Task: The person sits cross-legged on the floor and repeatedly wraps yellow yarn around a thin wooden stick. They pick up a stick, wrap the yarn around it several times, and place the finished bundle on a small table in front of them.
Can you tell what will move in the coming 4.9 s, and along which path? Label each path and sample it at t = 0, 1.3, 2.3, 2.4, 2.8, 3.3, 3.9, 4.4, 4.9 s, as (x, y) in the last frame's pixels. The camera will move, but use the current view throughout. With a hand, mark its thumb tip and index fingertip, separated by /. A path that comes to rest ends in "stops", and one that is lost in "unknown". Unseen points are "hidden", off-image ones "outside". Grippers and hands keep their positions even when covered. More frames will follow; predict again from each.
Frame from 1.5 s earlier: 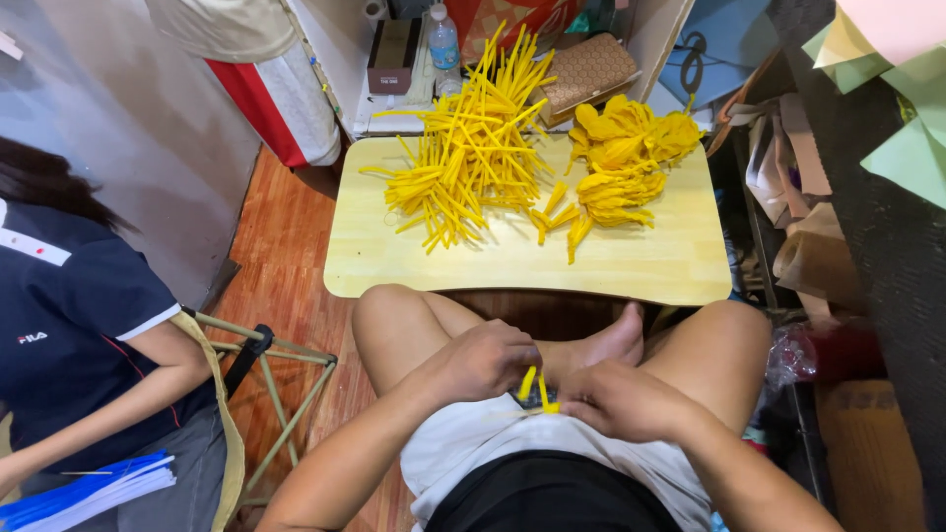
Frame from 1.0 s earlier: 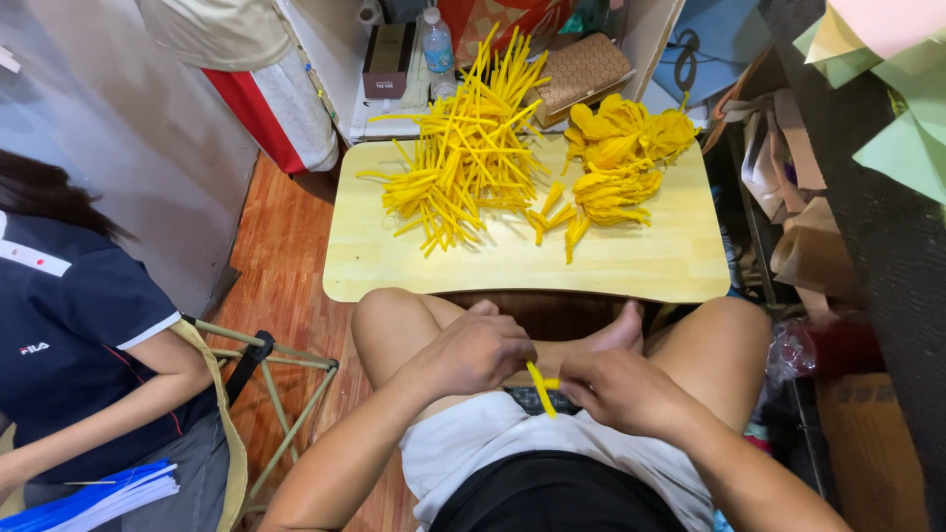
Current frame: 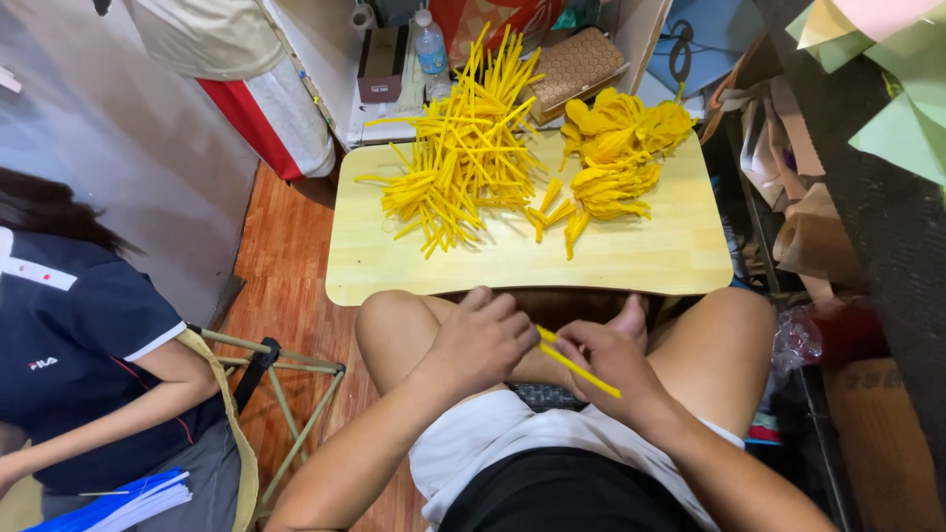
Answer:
thin wooden stick: hidden (518, 381) (528, 373) (528, 372) (531, 372) (547, 355) (545, 354) (541, 340) (543, 402)
yellow pipe cleaner piece with tails: (562, 356) (543, 377) (557, 374) (553, 374) (557, 376) (562, 364) (548, 360) (548, 348) (556, 407)
left hand: (533, 336)/(524, 337) (508, 347)/(512, 334) (519, 359)/(524, 354) (516, 350)/(518, 343) (514, 348)/(516, 344) (508, 356)/(514, 350) (513, 360)/(507, 359) (511, 341)/(512, 343) (505, 408)/(509, 412)
right hand: (555, 339)/(552, 341) (588, 370)/(582, 370) (597, 366)/(599, 375) (592, 367)/(587, 373) (595, 371)/(592, 376) (597, 358)/(588, 360) (591, 362)/(587, 366) (592, 353)/(591, 362) (589, 382)/(586, 395)

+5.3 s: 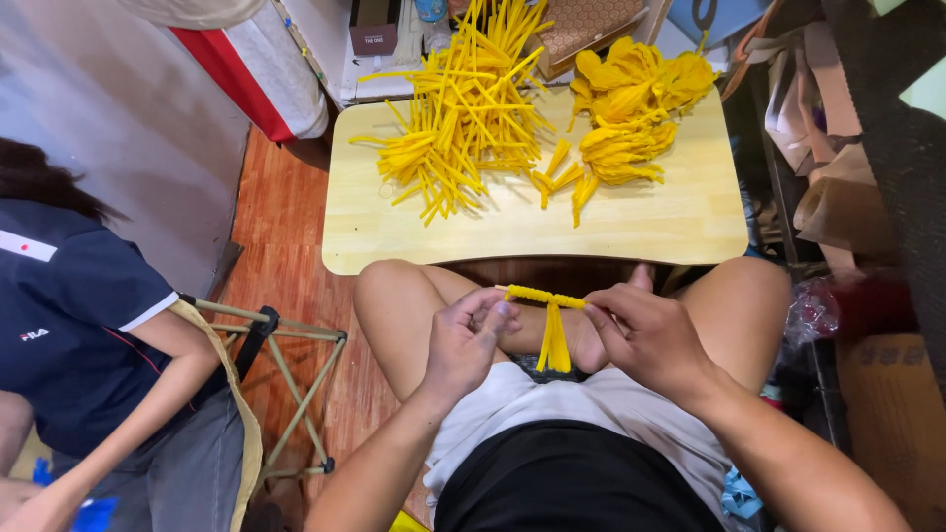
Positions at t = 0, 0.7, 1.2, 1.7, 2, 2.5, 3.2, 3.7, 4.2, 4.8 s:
thin wooden stick: (544, 296) (546, 345) (560, 332) (629, 287) (628, 278) (600, 271) (602, 266) (605, 248) (569, 253) (592, 272)
yellow pipe cleaner piece with tails: (551, 306) (560, 348) (562, 333) (517, 198) (536, 186) stops
yellow pipe cleaner piece with tails: hidden hidden hidden hidden hidden hidden (446, 80) (447, 28) (497, 225) (513, 292)
left hand: (506, 305)/(513, 297) (544, 346)/(546, 346) (555, 337)/(551, 332) (515, 195)/(508, 198) (550, 197)/(537, 189) (445, 167)/(450, 163) (438, 106)/(439, 106) (476, 99)/(470, 97) (561, 269)/(557, 266) (519, 305)/(524, 298)
right hand: (592, 304)/(580, 303) (582, 340)/(584, 344) (568, 334)/(574, 322) (656, 304)/(656, 307) (652, 294)/(651, 299) (614, 298)/(614, 296) (610, 291)/(611, 291) (608, 278)/(607, 274) (571, 271)/(574, 263) (603, 303)/(606, 293)

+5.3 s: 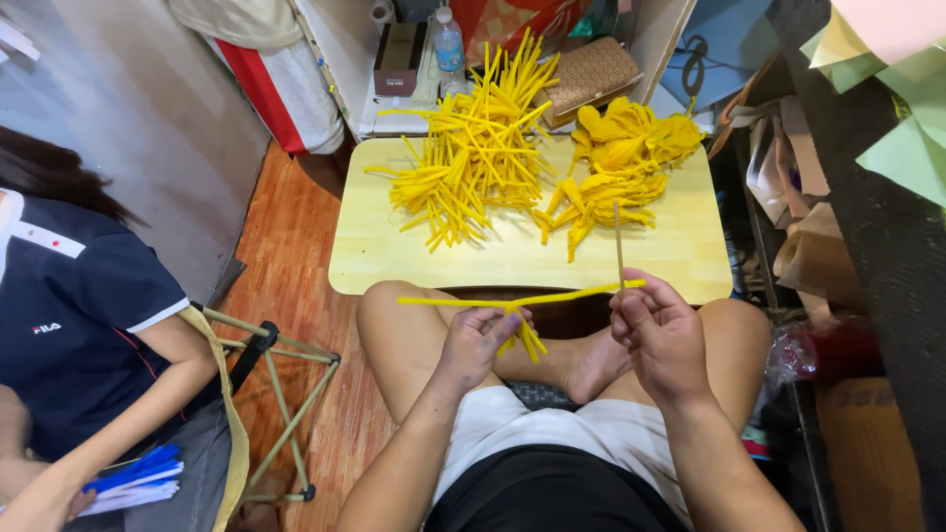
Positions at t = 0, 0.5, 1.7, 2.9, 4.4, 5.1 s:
thin wooden stick: (619, 259) (634, 253) (583, 296) hidden hidden (531, 389)
yellow pipe cleaner piece with tails: (517, 307) (523, 314) (554, 372) (538, 349) (526, 372) (530, 365)
left hand: (524, 315)/(530, 310) (531, 323)/(538, 316) (550, 382)/(555, 370) (536, 355)/(534, 354) (542, 378)/(541, 379) (539, 381)/(547, 375)
right hand: (627, 296)/(627, 270) (640, 291)/(633, 273) (612, 312)/(613, 316) (583, 351)/(579, 358) (571, 373)/(573, 389) (559, 372)/(563, 382)

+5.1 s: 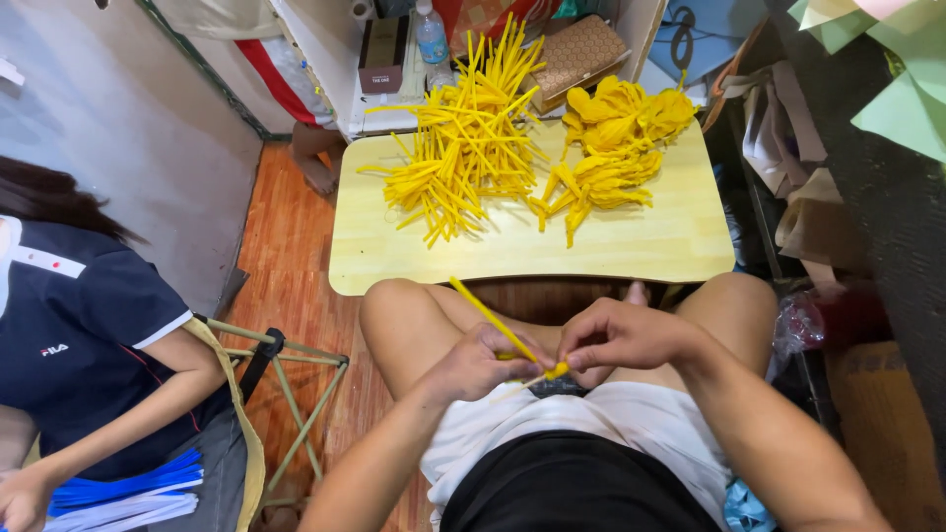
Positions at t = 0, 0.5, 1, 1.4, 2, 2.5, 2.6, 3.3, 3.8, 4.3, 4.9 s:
thin wooden stick: (535, 380) (509, 304) (527, 373) (525, 331) (528, 365) (534, 314) (537, 320) (535, 339) (533, 345) (541, 373) (528, 324)
yellow pipe cleaner piece with tails: (532, 356) (530, 325) (547, 369) (552, 334) (554, 364) (556, 325) (556, 328) (550, 348) (552, 354) (553, 380) (540, 332)
left hand: (542, 371)/(550, 364) (520, 317)/(522, 311) (498, 346)/(498, 329) (529, 368)/(530, 361) (502, 334)/(506, 327) (524, 347)/(523, 346) (533, 361)/(529, 357) (514, 338)/(517, 335) (509, 340)/(514, 338) (518, 373)/(520, 369) (507, 323)/(515, 339)
right hand: (562, 361)/(566, 370) (550, 315)/(544, 313) (579, 349)/(567, 356) (581, 322)/(579, 327) (588, 348)/(582, 348) (587, 318)/(579, 317) (591, 323)/(581, 326) (576, 333)/(571, 337) (571, 337)/(564, 342) (584, 361)/(579, 363) (586, 335)/(568, 327)

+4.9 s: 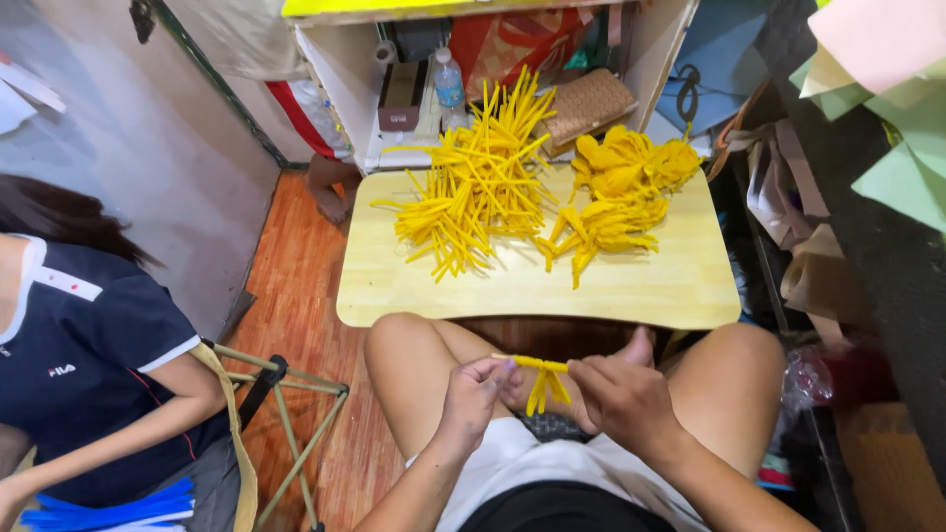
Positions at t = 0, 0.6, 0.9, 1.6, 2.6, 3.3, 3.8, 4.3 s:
thin wooden stick: (532, 362) (544, 353) (553, 333) (569, 329) (611, 294) (593, 308) (590, 308) (616, 285)
yellow pipe cleaner piece with tails: (544, 371) (549, 356) (552, 339) (526, 327) (554, 240) stops
yellow pipe cleaner piece with tails: hidden hidden hidden hidden hidden (453, 161) (449, 201) (490, 267)
left hand: (511, 360)/(519, 376) (526, 357)/(530, 367) (540, 336)/(548, 337) (528, 318)/(526, 315) (458, 242)/(459, 239) (467, 195)/(462, 195) (451, 195)/(452, 190) (496, 274)/(490, 267)
right hand: (590, 377)/(573, 368) (583, 344)/(579, 348) (572, 328)/(573, 335) (600, 339)/(598, 335) (627, 323)/(626, 316) (611, 332)/(609, 328) (610, 335)/(607, 330) (622, 316)/(621, 309)

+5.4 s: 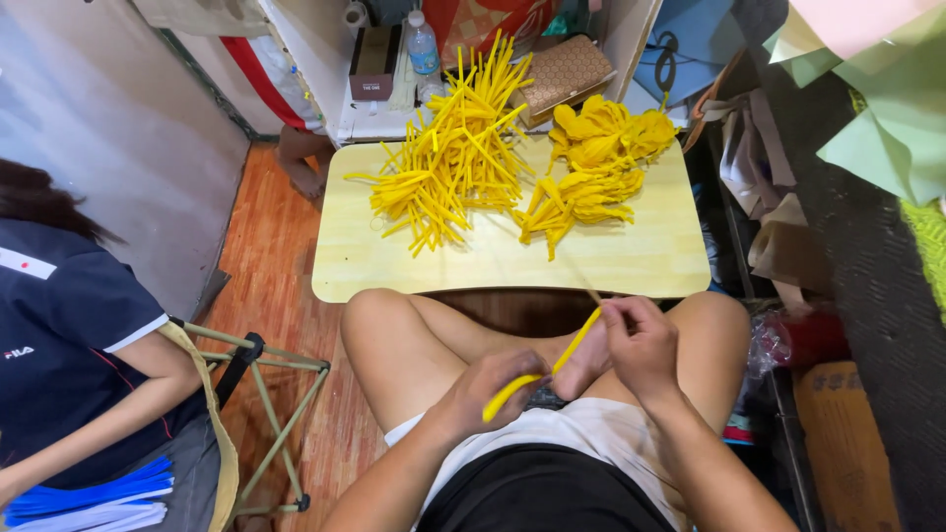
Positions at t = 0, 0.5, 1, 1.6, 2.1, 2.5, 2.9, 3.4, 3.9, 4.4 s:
thin wooden stick: (584, 284) hidden hidden (535, 301) (522, 316) (512, 326) (522, 315) (518, 326) (504, 459) (503, 347)
yellow pipe cleaner piece with tails: (547, 374) (518, 345) (506, 336) (521, 358) (516, 356) (526, 358) (528, 354) (518, 355) (519, 429) (519, 366)
left hand: (543, 381)/(547, 380) (525, 349)/(526, 351) (513, 335)/(515, 335) (524, 370)/(522, 367) (513, 355)/(518, 351) (520, 362)/(527, 358) (522, 362)/(526, 357) (530, 359)/(523, 357) (528, 440)/(530, 437) (521, 358)/(520, 363)
right hand: (605, 303)/(604, 303) (606, 343)/(610, 351) (578, 381)/(578, 393) (559, 315)/(558, 316) (556, 352)/(556, 352) (558, 345)/(554, 344) (560, 337)/(555, 337) (554, 352)/(545, 353) (559, 436)/(553, 439) (540, 368)/(539, 360)

